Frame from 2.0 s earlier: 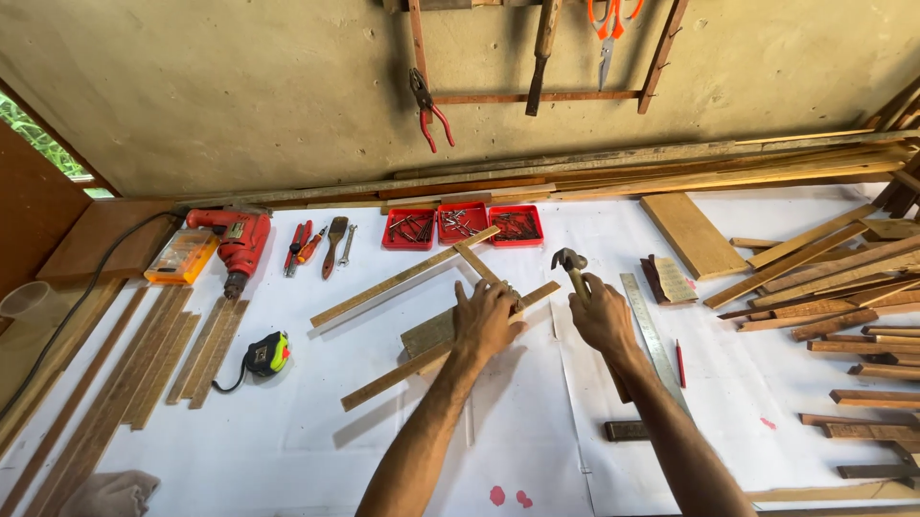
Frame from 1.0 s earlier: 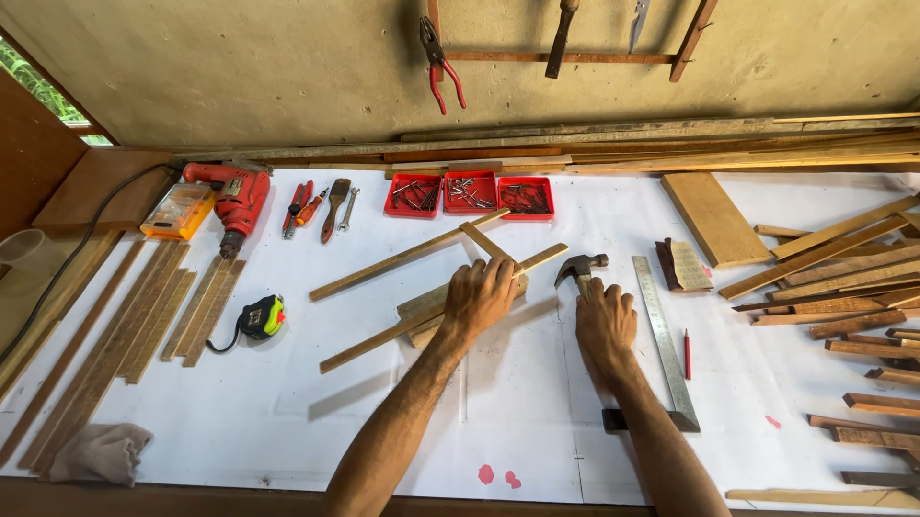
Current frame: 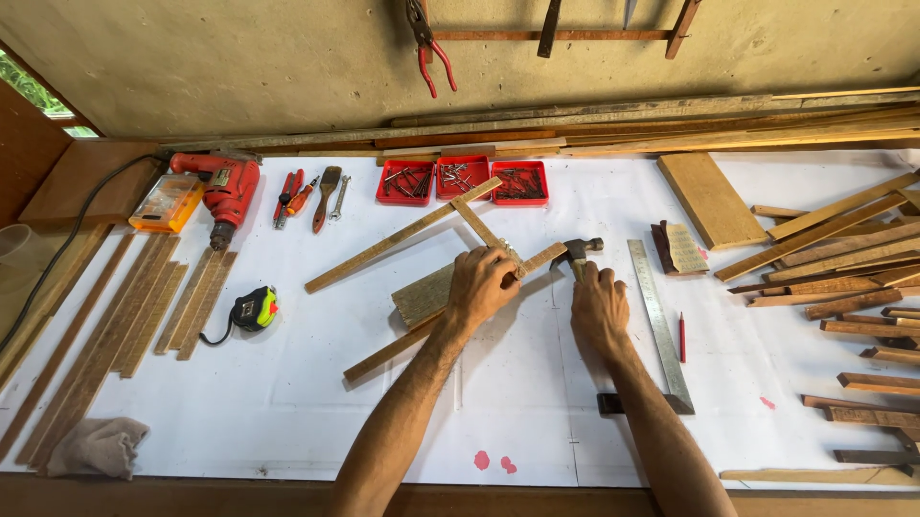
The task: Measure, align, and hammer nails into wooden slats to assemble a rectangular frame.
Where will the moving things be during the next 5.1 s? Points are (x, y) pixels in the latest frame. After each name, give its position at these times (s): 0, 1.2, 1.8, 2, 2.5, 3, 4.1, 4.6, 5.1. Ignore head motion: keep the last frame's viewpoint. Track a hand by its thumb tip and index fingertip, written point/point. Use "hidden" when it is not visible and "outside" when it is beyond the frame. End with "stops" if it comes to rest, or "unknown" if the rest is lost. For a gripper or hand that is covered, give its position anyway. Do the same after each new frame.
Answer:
claw hammer with wooden handle: (595, 297) (596, 299) (601, 294) (566, 304) stops
right hand: (575, 286)/(586, 272) (579, 281)/(590, 264) (577, 271)/(581, 257) (539, 281)/(544, 283) (538, 279)/(545, 285) (541, 269)/(544, 268) (537, 279)/(544, 288) (540, 272)/(543, 273) (543, 274)/(544, 275)

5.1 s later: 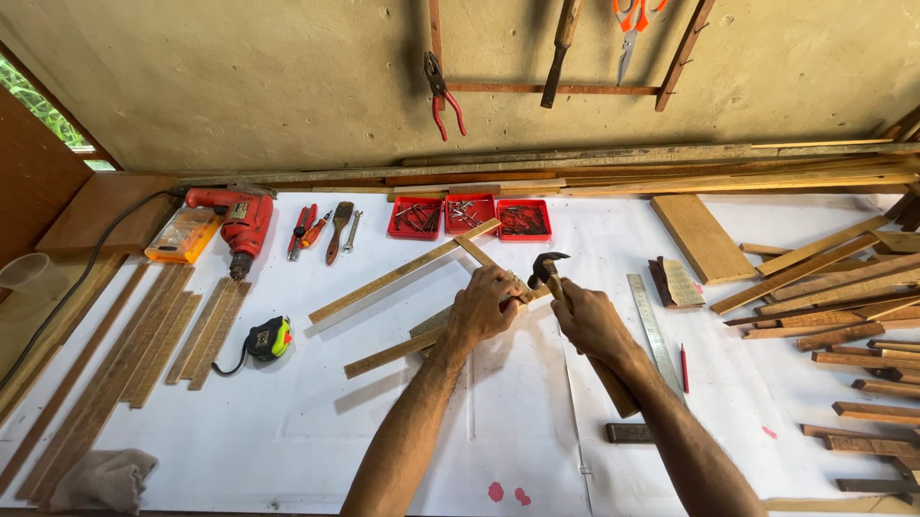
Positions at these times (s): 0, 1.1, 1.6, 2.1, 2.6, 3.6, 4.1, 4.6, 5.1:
claw hammer with wooden handle: (579, 325) (578, 327) (607, 325) stops
H-shaped wooden slat frame: (484, 260) (484, 261) (487, 259) (489, 260) (488, 268) (435, 219) (421, 220) (415, 219) (431, 213)
left hand: (513, 300)/(510, 292) (512, 300)/(509, 292) (513, 301)/(513, 289) (512, 294)/(511, 284) (419, 276)/(407, 245) (365, 279)/(356, 268) (355, 286)/(345, 275) (350, 284)/(341, 273) (369, 289)/(355, 266)
right hand: (555, 299)/(555, 300) (549, 305)/(554, 309) (586, 306)/(591, 297) (594, 308)/(610, 283) (544, 307)/(550, 305) (490, 254)/(504, 227) (477, 248)/(488, 224) (470, 245)/(482, 223) (482, 248)/(479, 244)

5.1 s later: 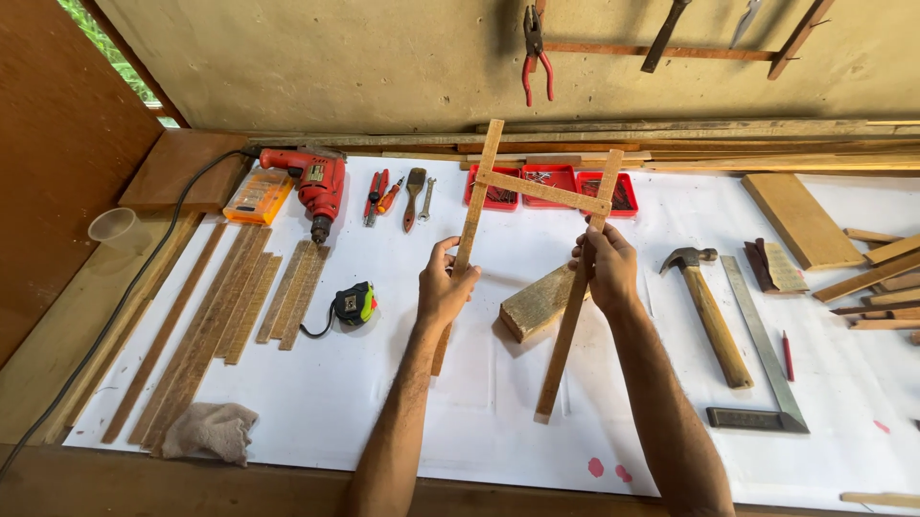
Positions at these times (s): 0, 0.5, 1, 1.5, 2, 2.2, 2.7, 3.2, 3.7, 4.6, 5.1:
H-shaped wooden slat frame: (542, 191) (634, 216) (631, 237) (624, 245) (618, 252) (605, 258) (592, 248) (606, 252) (678, 269) (687, 281) (600, 317)
thick wooden block: (545, 300) (545, 300) (545, 300) (545, 300) (520, 249) (455, 253) (430, 238) (448, 251) stops
left hand: (477, 268)/(459, 243) (530, 284)/(526, 245) (529, 270)/(533, 241) (568, 284)/(545, 257) (528, 283)/(491, 255) (472, 273)/(432, 254) (450, 260)/(410, 245) (540, 355)/(524, 344) (571, 351)/(563, 336) (522, 277)/(489, 254) (555, 298)/(532, 286)
right hand: (593, 229)/(586, 224) (682, 257)/(669, 252) (655, 277)/(647, 282) (646, 286)/(644, 290) (633, 294)/(630, 308) (615, 303)/(614, 322) (594, 272)/(612, 258) (607, 276)/(623, 271) (669, 290)/(683, 291) (673, 287)/(680, 294) (584, 318)/(582, 314)

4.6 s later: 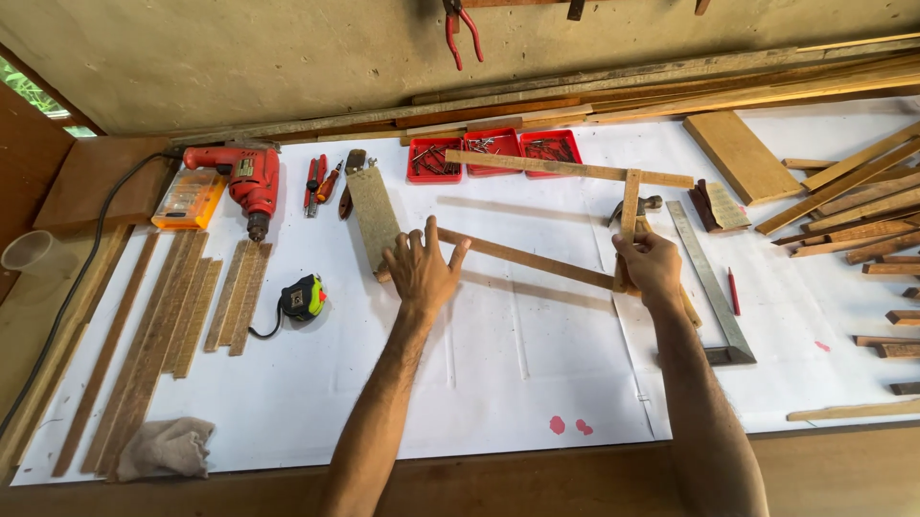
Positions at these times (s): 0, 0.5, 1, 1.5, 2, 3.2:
H-shaped wooden slat frame: (628, 230) (548, 275) (519, 285) (519, 314) (476, 323) (410, 300)
left hand: (467, 245)/(434, 226) (503, 263)/(481, 254) (469, 274)/(449, 258) (466, 276)/(452, 257) (440, 268)/(432, 249) (421, 277)/(411, 270)
right hand: (615, 238)/(623, 244) (532, 279)/(531, 275) (564, 259)/(577, 257) (564, 310)/(576, 320) (518, 329)/(525, 342) (498, 329)/(491, 320)

